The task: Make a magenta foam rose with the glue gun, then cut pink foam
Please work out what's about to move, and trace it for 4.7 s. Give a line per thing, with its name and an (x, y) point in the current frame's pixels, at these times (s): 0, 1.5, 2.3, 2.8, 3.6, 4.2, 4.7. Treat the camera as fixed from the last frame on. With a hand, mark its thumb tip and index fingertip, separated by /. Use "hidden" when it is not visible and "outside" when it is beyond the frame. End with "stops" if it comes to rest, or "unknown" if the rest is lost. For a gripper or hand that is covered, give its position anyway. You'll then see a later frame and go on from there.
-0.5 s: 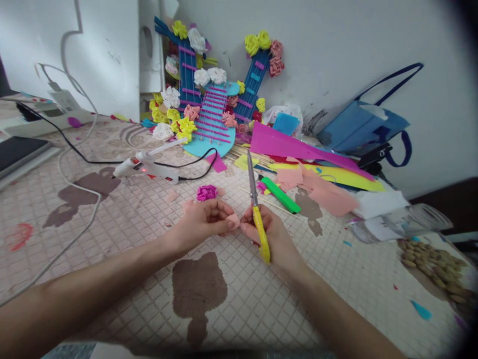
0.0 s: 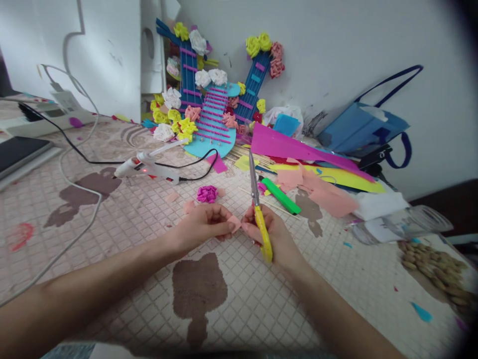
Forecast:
scissors with yellow and red handles: (257, 206) (249, 216) stops
small pink foam piece: (234, 222) (222, 171) (221, 173) (219, 173) (218, 173) (217, 176) (216, 177)
left hand: (241, 226)/(234, 228) (227, 167)/(225, 175) (227, 169)/(224, 175) (226, 168)/(222, 176) (223, 168)/(218, 177) (223, 170)/(215, 178) (223, 174)/(216, 180)
right hand: (240, 224)/(248, 221) (234, 227)/(246, 231) (234, 229)/(247, 232) (236, 228)/(249, 233) (238, 230)/(250, 233) (237, 232)/(244, 237) (237, 233)/(250, 237)

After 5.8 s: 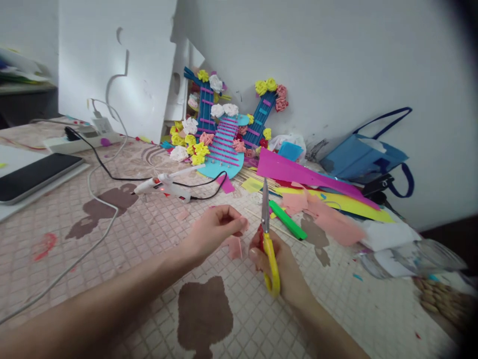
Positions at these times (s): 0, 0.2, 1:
scissors with yellow and red handles: (267, 235) (275, 234) (292, 228)
small pink foam piece: (243, 225) (251, 234) (258, 240)
left hand: (250, 220)/(241, 225) (257, 228)/(248, 235) (254, 241)/(255, 243)
right hand: (246, 250)/(255, 249) (253, 242)/(261, 239) (265, 235)/(270, 235)

